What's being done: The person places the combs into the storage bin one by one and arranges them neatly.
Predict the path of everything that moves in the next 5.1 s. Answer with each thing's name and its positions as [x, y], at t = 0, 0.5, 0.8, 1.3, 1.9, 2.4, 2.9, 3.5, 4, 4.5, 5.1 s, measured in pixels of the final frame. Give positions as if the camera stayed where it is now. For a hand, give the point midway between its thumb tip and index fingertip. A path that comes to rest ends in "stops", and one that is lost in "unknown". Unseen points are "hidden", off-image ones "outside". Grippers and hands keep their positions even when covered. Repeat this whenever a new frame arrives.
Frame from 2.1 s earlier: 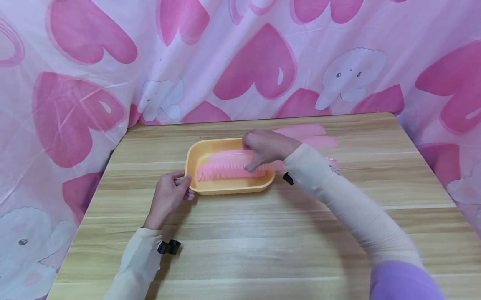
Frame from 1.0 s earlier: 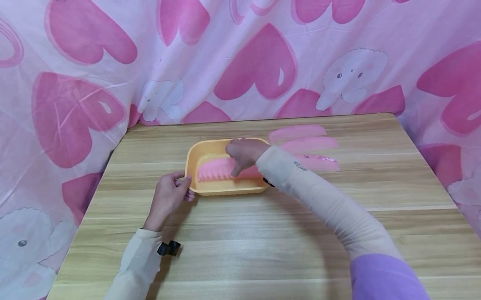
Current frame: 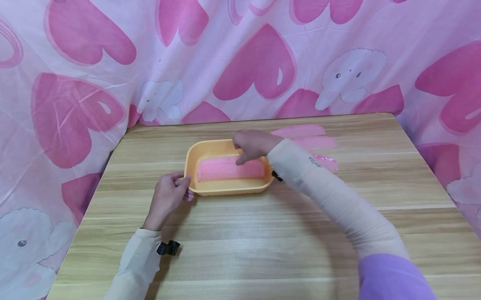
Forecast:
pink comb with floral print: [310, 163] [310, 163] [310, 163] [310, 163] [310, 163] [306, 162] [305, 162] [308, 158] [304, 147] [281, 143] [244, 147]
right hand: [239, 158] [267, 148] [290, 147] [310, 155] [313, 164] [314, 163] [315, 164] [319, 163] [319, 151] [296, 146] [263, 150]

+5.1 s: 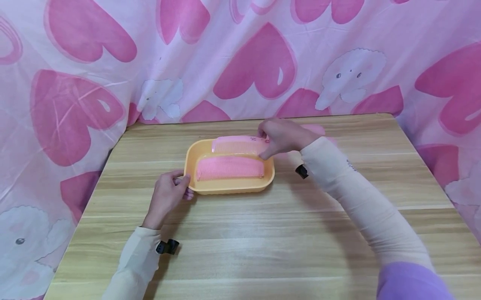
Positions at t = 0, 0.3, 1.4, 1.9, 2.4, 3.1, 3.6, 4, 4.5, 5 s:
pink comb with floral print: [245, 146] [232, 152] [230, 166] stops
right hand: [263, 150] [248, 154] [244, 167] [244, 160] [266, 147] [306, 145] [311, 144] [312, 145] [314, 147] [315, 150]

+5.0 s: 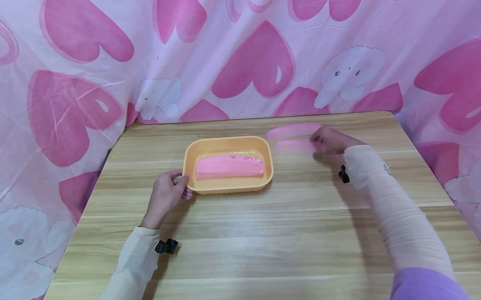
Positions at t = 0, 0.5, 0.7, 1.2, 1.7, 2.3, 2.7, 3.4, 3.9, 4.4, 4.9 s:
plain pink comb: [306, 147] [306, 150] [306, 151] [307, 145] [294, 137] [253, 143] [234, 152] [231, 163] stops
right hand: [314, 149] [314, 154] [315, 155] [316, 148] [306, 143] [267, 147] [246, 154] [241, 165] [241, 165] [269, 136] [294, 132]

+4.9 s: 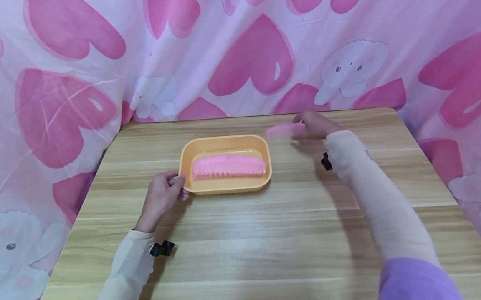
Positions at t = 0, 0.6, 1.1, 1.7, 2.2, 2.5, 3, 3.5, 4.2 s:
plain pink comb: [293, 129] [293, 128] [294, 131] [297, 136] [299, 141] [299, 140] [291, 132] [259, 134] [232, 155]
right hand: [294, 130] [299, 127] [303, 131] [305, 142] [305, 146] [308, 146] [303, 136] [273, 139] [247, 156]

